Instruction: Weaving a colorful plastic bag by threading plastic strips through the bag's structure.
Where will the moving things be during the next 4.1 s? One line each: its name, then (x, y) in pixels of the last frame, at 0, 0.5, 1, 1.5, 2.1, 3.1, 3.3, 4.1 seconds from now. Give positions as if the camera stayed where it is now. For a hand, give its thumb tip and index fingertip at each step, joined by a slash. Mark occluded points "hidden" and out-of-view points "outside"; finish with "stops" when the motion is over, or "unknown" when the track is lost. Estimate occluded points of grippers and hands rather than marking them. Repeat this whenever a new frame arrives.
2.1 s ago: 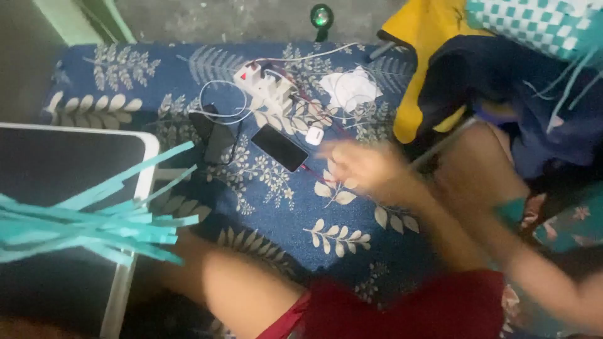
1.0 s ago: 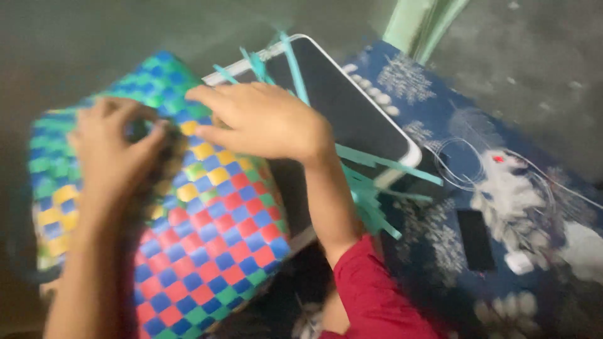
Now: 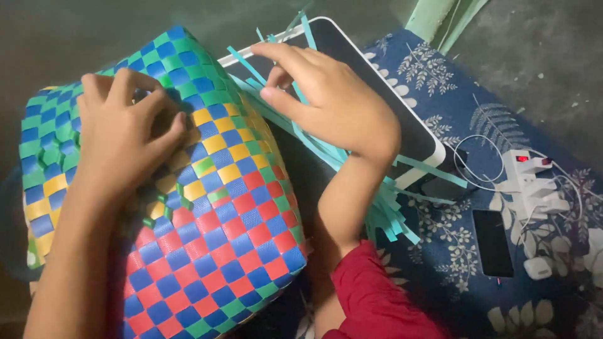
left hand: (184, 120)/(171, 113) (182, 119)/(168, 110) (171, 116)/(161, 103) (173, 121)/(165, 108) (154, 102)/(153, 102) (181, 104)/(175, 96) (175, 104)/(171, 99) (170, 107)/(173, 95)
right hand: (269, 95)/(254, 49) (255, 114)/(234, 63) (257, 116)/(238, 66) (254, 119)/(235, 70) (257, 117)/(237, 68) (243, 126)/(224, 78) (245, 123)/(228, 72) (240, 127)/(220, 75)

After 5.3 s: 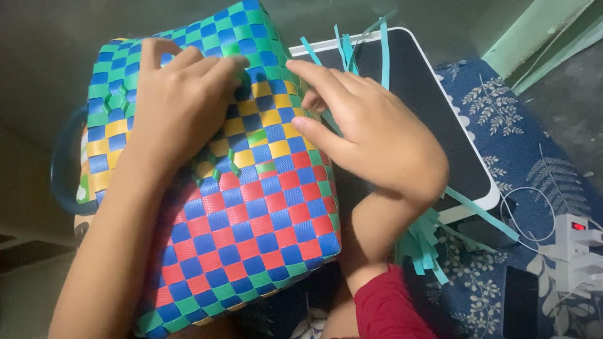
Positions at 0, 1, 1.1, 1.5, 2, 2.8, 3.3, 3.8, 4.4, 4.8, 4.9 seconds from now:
multicolored checkered woven plastic bag: (211, 162) (216, 161) (216, 160) (211, 163) (211, 169) (208, 172) (201, 171) (203, 169) stops
left hand: (235, 68)/(237, 65) (249, 74)/(246, 80) (248, 86)/(249, 78) (239, 81)/(237, 75) (244, 79)/(238, 73) (245, 82)/(241, 74) (233, 88)/(237, 83) (227, 93)/(246, 86) (228, 94)/(230, 62) (229, 84)/(218, 70) (229, 83)/(217, 71)
right hand: (303, 122)/(295, 64) (300, 123)/(294, 65) (302, 121)/(294, 65) (300, 121)/(292, 66) (297, 125)/(288, 70) (298, 125)/(291, 70) (301, 125)/(295, 61) (300, 152)/(333, 27) (294, 141)/(333, 19) (250, 72)/(243, 69) (255, 77)/(241, 69)

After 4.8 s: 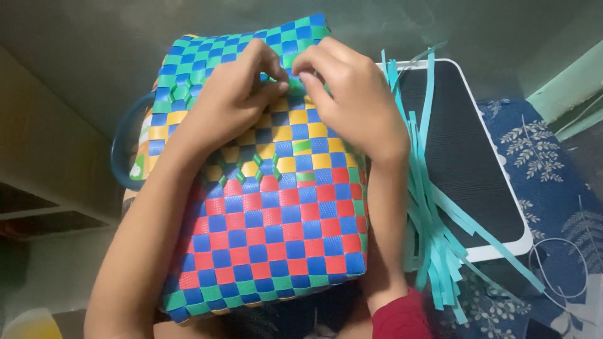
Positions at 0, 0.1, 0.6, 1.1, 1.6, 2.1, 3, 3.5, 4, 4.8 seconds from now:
left hand: (282, 87)/(275, 73) (282, 86)/(274, 74) (285, 89)/(274, 79) (284, 89)/(273, 80) (285, 88)/(272, 79) (283, 88)/(271, 78) (290, 89)/(293, 88) (279, 97)/(288, 91) (285, 104)/(300, 99) (271, 105)/(278, 92)
right hand: (306, 78)/(301, 74) (309, 83)/(298, 74) (297, 86)/(300, 81) (296, 91)/(300, 87) (297, 90)/(301, 87) (304, 82)/(304, 78) (333, 59)/(335, 53) (335, 58)/(337, 57) (326, 58)/(329, 56) (333, 61)/(334, 58)

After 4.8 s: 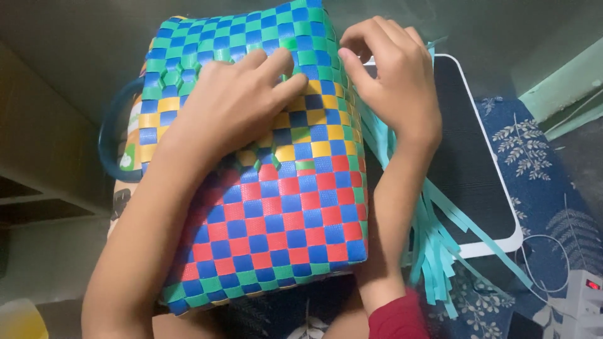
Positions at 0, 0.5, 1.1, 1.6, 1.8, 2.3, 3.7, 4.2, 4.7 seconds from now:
multicolored checkered woven plastic bag: (251, 153) (249, 150) (250, 142) (246, 138) (248, 138) (246, 169) (250, 178) stops
left hand: (277, 93)/(286, 80) (271, 78)/(285, 64) (276, 76)/(279, 68) (276, 66)/(270, 63) (267, 64)/(266, 58) (289, 107)/(296, 97) (304, 139)/(298, 113) (301, 141)/(299, 121) (300, 133)/(297, 114)
right hand: (344, 50)/(345, 47) (346, 50)/(345, 50) (351, 53)/(348, 54) (326, 53)/(322, 32) (290, 65)/(279, 23) (308, 128)/(305, 90) (317, 164)/(315, 145) (320, 169)/(315, 138) (320, 165)/(313, 135)

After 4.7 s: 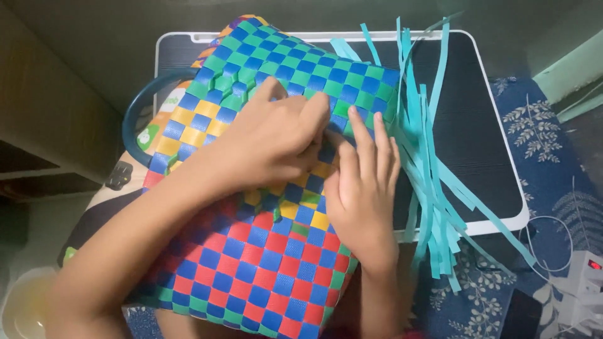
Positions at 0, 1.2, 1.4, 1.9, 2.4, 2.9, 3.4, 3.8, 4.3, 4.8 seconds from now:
left hand: (318, 140)/(317, 122) (315, 143)/(318, 136) (316, 139)/(318, 139) (296, 145)/(329, 136) (317, 139)/(327, 134) (317, 143)/(341, 127) (307, 143)/(323, 132) (302, 144)/(314, 135) (316, 151)/(327, 138) (319, 141)/(322, 137)
right hand: (337, 175)/(332, 142) (340, 174)/(331, 135) (343, 174)/(330, 134) (335, 170)/(331, 136) (342, 174)/(337, 140) (341, 170)/(337, 138) (340, 167)/(359, 155) (339, 168)/(356, 153) (338, 173)/(349, 152) (337, 173)/(348, 149)

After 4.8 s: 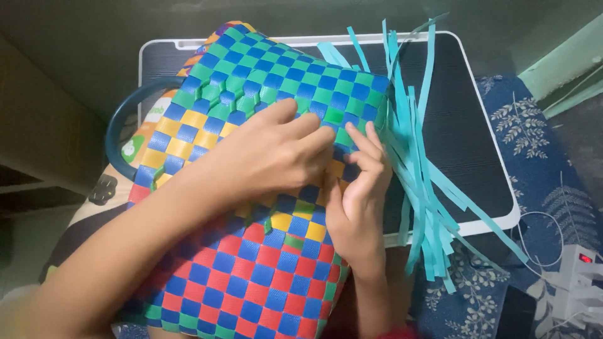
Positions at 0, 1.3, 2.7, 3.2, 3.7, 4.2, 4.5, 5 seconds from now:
left hand: (313, 149)/(316, 145) (313, 157)/(322, 143) (321, 161)/(323, 144) (323, 162)/(328, 146) (323, 144)/(321, 142) (323, 147)/(322, 141) (320, 145)/(322, 147) (313, 155)/(319, 148)

